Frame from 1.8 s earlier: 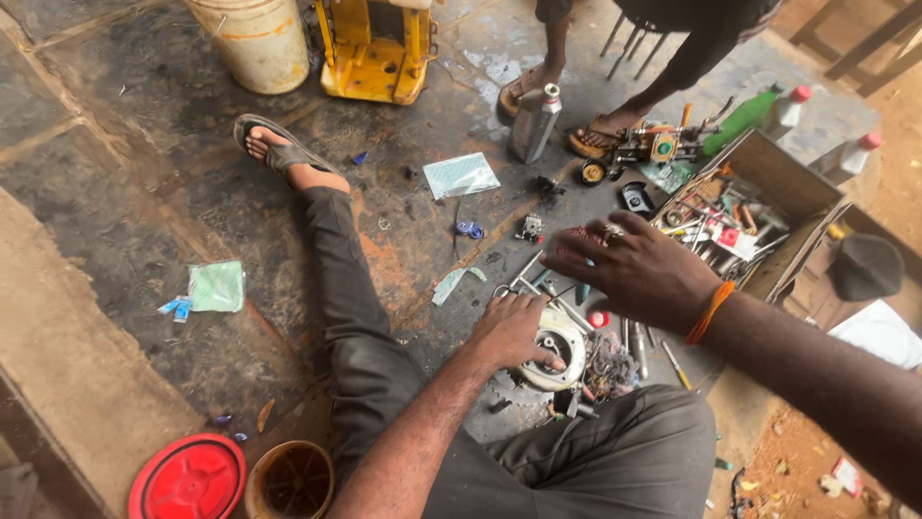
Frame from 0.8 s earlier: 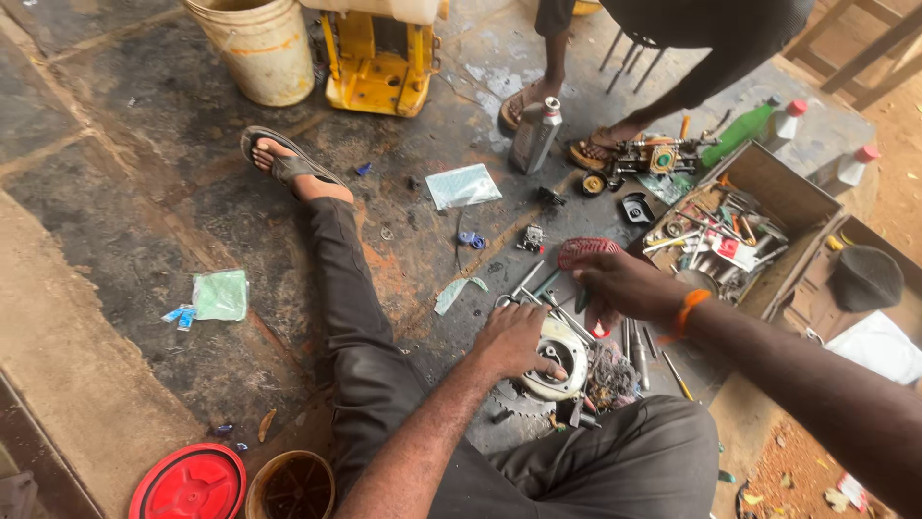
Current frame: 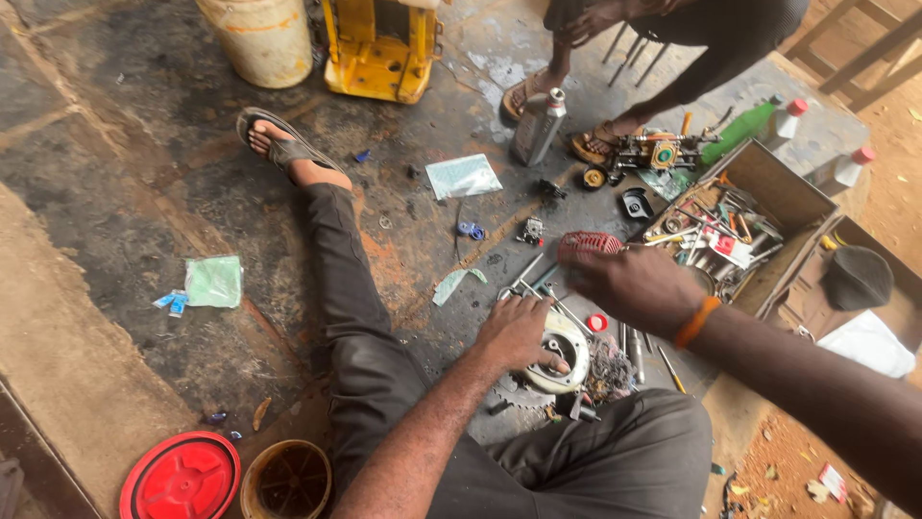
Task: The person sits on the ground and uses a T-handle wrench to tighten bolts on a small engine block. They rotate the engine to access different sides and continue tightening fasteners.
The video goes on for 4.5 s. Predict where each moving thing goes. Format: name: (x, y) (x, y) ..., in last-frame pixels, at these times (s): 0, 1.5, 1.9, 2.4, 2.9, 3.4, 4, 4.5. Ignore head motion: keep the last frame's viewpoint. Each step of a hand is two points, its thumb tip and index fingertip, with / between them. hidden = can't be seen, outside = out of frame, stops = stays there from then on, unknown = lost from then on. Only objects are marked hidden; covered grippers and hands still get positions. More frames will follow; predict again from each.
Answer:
cream small engine block: (556, 356) (577, 360) (582, 350) (564, 340) (577, 343) (595, 340) (607, 333) (610, 328)
teal T-handle wrench: hidden hidden hidden hidden hidden (751, 395) (723, 384) hidden
left hand: (572, 377)/(548, 294) (558, 418)/(541, 303) (562, 409)/(542, 294) (547, 395)/(538, 284) (555, 397)/(551, 285) (569, 397)/(565, 278) (581, 393)/(573, 264) (589, 395)/(574, 261)
right hand: (579, 293)/(568, 267) (632, 271)/(596, 268) (600, 276)/(610, 264) (577, 279)/(557, 205) (616, 250)/(608, 214) (707, 386)/(716, 335) (686, 390)/(697, 356) (678, 382)/(658, 339)

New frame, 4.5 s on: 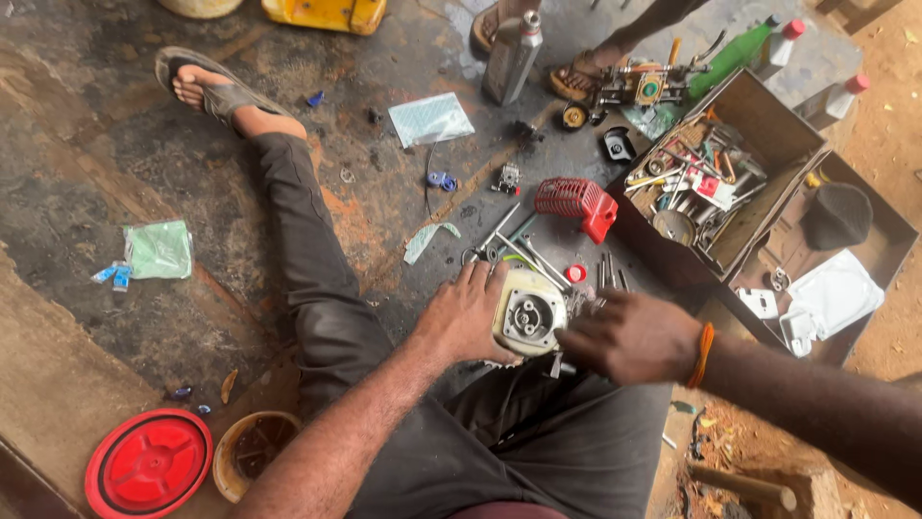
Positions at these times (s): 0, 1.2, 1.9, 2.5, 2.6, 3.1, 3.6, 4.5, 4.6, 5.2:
cream small engine block: (529, 313) (513, 311) (514, 302) (521, 289) (523, 290) (526, 288) (518, 297) stops
teal T-handle wrench: hidden (571, 344) (554, 348) hidden hidden hidden (616, 260) hidden hidden hidden
left hand: (517, 367)/(496, 260) (495, 371)/(491, 256) (503, 368)/(496, 251) (514, 358)/(499, 246) (513, 359)/(499, 251) (517, 357)/(496, 240) (502, 354)/(484, 244) (500, 359)/(485, 249) stops
right hand: (572, 357)/(555, 328) (534, 335)/(548, 325) (507, 348)/(517, 318) (514, 342)/(521, 332) (512, 337)/(530, 336) (481, 348)/(494, 310) (597, 237)/(609, 224) (574, 271)/(572, 248) (585, 271)/(565, 252) (561, 252)/(582, 268)

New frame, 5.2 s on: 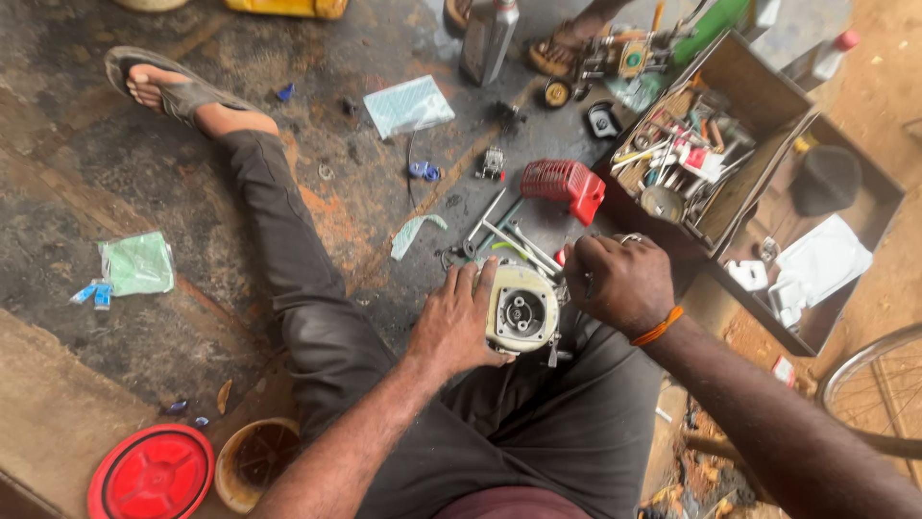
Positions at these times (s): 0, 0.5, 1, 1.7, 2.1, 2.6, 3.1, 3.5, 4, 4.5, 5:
cream small engine block: (520, 308) (513, 304) (510, 313) (483, 312) (483, 312) (483, 312) (483, 312) (472, 245) (484, 239) (490, 238) (468, 229)
teal T-handle wrench: hidden (584, 272) (636, 238) (636, 305) (636, 305) (636, 305) (631, 262) (626, 201) (571, 196) (542, 188) (517, 192)
left hand: (510, 361)/(485, 259) (502, 361)/(481, 248) (499, 374)/(477, 256) (344, 394)/(278, 387) (450, 326)/(404, 278) (299, 323)/(244, 308) (326, 333)/(259, 310) (477, 264)/(467, 226) (494, 261)/(465, 223) (469, 242)/(476, 220) (491, 253)/(474, 216)
right hand: (564, 259)/(586, 274) (555, 265)/(562, 240) (619, 226)/(638, 225) (575, 339)/(581, 321) (527, 369)/(555, 332) (649, 315)/(655, 312) (610, 252)/(623, 262) (582, 220)/(586, 207) (533, 211)/(538, 199) (522, 211)/(524, 201) (522, 229)/(541, 207)

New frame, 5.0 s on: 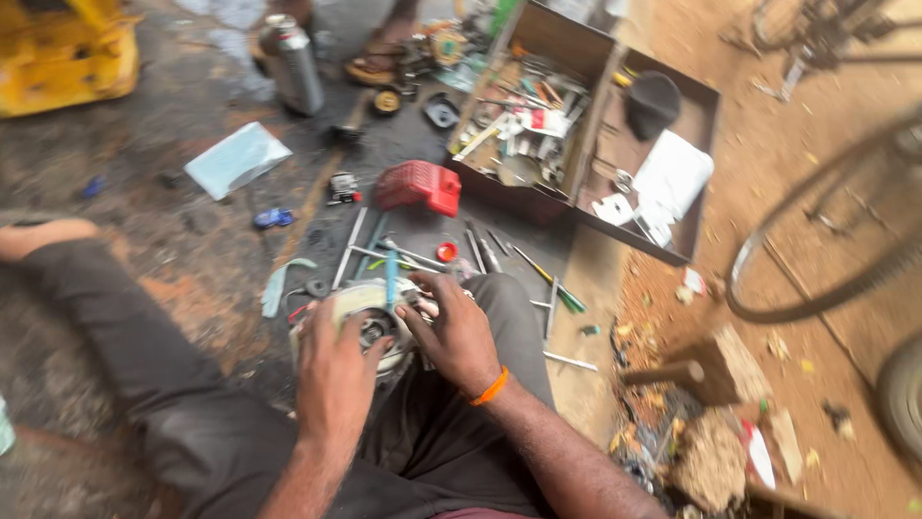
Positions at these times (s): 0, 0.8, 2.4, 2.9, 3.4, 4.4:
cream small engine block: (360, 326) (352, 331) (338, 321) stops
teal T-handle wrench: (390, 280) (357, 263) stops
right hand: (408, 314)/(419, 285) (563, 321)/(551, 310) (527, 335)/(525, 325) (526, 251)/(520, 254) (487, 297)/(504, 276) (429, 276)/(425, 270)

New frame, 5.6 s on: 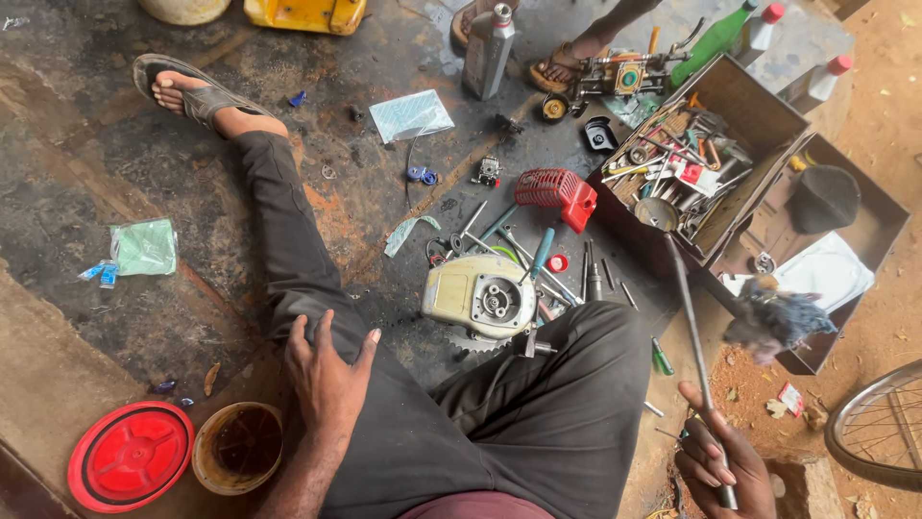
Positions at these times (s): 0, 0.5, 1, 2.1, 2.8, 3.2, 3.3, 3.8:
cream small engine block: (481, 296) (481, 296) (500, 294) (506, 295) (507, 299) (508, 298) stops
long steel T-handle socket wrench: (703, 382) (719, 376) (627, 268) (578, 272) (583, 272) (597, 293) (596, 292) (568, 253)
dirty grey rag: (775, 319) (657, 319) stops
left hand: (375, 341)/(323, 316) (452, 338)/(406, 257) (496, 352)/(480, 245) (508, 354)/(479, 249) (512, 354)/(483, 252) (511, 354)/(484, 250) (511, 352)/(485, 249) (507, 343)/(481, 237)
right hand: (717, 422)/(683, 390) (762, 364)/(748, 320) (821, 203)/(687, 243) (605, 296)/(584, 230) (628, 289)/(617, 260) (636, 277)/(651, 274) (635, 276)/(650, 273) (612, 224)/(607, 188)

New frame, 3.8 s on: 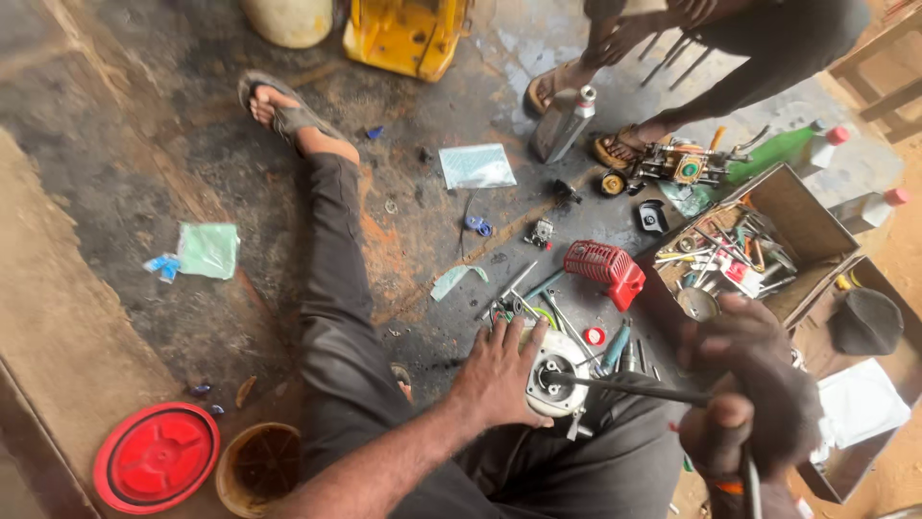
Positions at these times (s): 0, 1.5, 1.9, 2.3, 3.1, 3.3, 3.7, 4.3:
cream small engine block: (553, 373) (529, 368) stops
long steel T-handle socket wrench: (670, 394) (802, 291) (819, 232) (859, 196) hidden hidden hidden hidden
small metal bolt: hidden hidden hidden hidden hidden hidden (588, 451) (543, 452)
left hand: (546, 426)/(537, 313) (362, 408)/(299, 396) (367, 401)/(303, 390) (368, 404)/(310, 395) (373, 403)/(307, 394) (380, 405)/(314, 387) (536, 482)/(541, 439) (516, 451)/(515, 444)
right hand: (752, 408)/(723, 342) outside/(872, 261) outside/(904, 211) outside/(888, 178) (565, 372)/(584, 388) (576, 368)/(583, 377) (603, 457)/(590, 452) (558, 449)/(545, 445)

